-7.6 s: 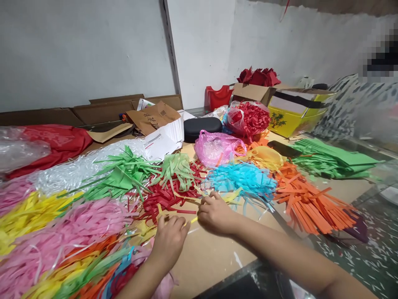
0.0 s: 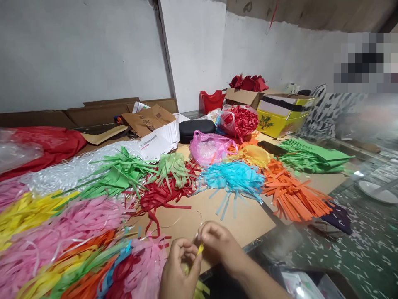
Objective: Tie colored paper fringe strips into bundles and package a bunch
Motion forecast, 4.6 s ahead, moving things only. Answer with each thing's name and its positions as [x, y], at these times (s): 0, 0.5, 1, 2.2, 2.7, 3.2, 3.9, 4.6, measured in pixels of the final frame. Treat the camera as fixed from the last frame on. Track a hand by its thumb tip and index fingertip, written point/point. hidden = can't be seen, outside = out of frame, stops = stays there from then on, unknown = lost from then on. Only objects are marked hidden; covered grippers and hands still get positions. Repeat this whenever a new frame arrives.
yellow paper fringe bundle: [198, 274] [118, 273] hidden hidden hidden [129, 250] stops
light green paper fringe bundle: [171, 169] [171, 169] [170, 167] [182, 220] [179, 187] [196, 202] [188, 215] [193, 215]
left hand: [199, 250]/[192, 249] [141, 216]/[144, 215] [167, 148]/[164, 150] [154, 229]/[164, 202] [164, 193]/[168, 191] [183, 217]/[187, 204] [162, 226]/[171, 209] [183, 209]/[182, 214]
right hand: [203, 231]/[205, 240] [251, 188]/[252, 193] unknown

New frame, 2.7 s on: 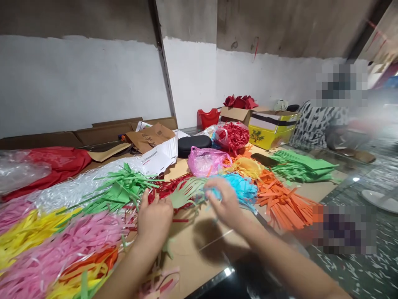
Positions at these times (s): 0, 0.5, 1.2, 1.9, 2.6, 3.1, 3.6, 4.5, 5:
light green paper fringe bundle: [177, 199] [194, 214] [187, 227] [191, 228] [192, 227] [191, 223] stops
left hand: [163, 205]/[167, 203] [180, 229]/[184, 216] [161, 238]/[170, 222] [182, 222]/[181, 228] [180, 220]/[180, 222] [182, 226]/[185, 228] [180, 219]/[180, 227] [181, 225]/[184, 225] [180, 222]/[179, 228]
right hand: [201, 197]/[198, 198] [205, 230]/[200, 221] [207, 225]/[203, 224] [202, 217]/[205, 219] [203, 213]/[204, 213] [200, 223]/[200, 219] [202, 214]/[204, 216] [200, 212]/[204, 217] [201, 211]/[203, 213]

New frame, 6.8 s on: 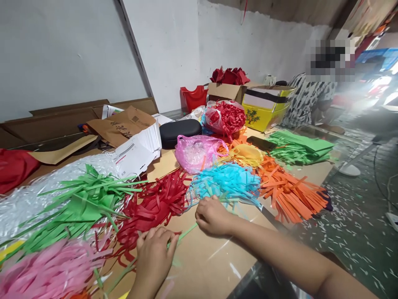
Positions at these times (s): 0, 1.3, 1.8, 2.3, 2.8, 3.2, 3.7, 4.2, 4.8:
light green paper fringe bundle: [187, 231] outside outside [189, 295] [184, 298] outside outside outside outside
left hand: [176, 234]/[174, 240] outside [162, 287]/[162, 273] [173, 258]/[166, 243] [170, 250]/[161, 242] [190, 254]/[188, 249] [194, 270]/[199, 267] [198, 281]/[200, 280] [197, 287]/[205, 290]
right hand: [199, 219]/[199, 219] outside [189, 220]/[190, 224] [190, 201]/[193, 197] [196, 196]/[196, 194] [191, 252]/[192, 241] [201, 265]/[201, 260] [200, 291]/[201, 280] [206, 280]/[203, 273]

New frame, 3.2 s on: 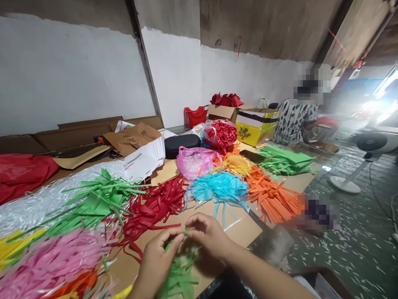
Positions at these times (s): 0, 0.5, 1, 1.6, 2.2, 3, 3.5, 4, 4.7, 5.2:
light green paper fringe bundle: [179, 270] [181, 270] [175, 277] [181, 278] [185, 277] [194, 265] [189, 277] [186, 277] [181, 277] [168, 294]
thin white tie strip: [233, 224] [233, 224] [233, 224] [233, 224] [233, 224] [233, 224] [233, 224] [239, 219] [190, 240] [192, 272]
left hand: [184, 234]/[183, 233] [186, 244]/[190, 245] [189, 253]/[190, 254] [188, 254]/[193, 256] [191, 253]/[196, 253] [196, 253]/[201, 253] [195, 253]/[199, 254] unknown
right hand: [185, 233]/[186, 227] [192, 244]/[192, 240] [189, 255]/[191, 252] [195, 251]/[193, 247] [198, 251]/[196, 249] [202, 253]/[199, 249] [199, 254]/[196, 254] [244, 212]/[249, 214] [186, 241]/[192, 244] [176, 256]/[178, 248]

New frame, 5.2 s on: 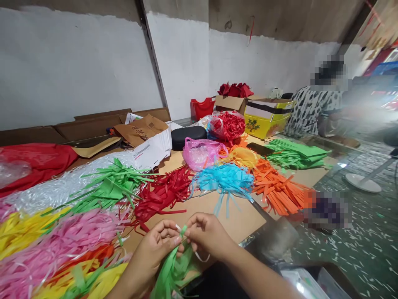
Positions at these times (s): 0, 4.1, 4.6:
yellow paper fringe bundle: [107, 281] outside outside
light green paper fringe bundle: [172, 267] outside outside
multicolored bunch of paper tassels: [75, 272] outside outside
left hand: [183, 235]/[178, 229] outside outside
right hand: [180, 236]/[182, 230] outside outside

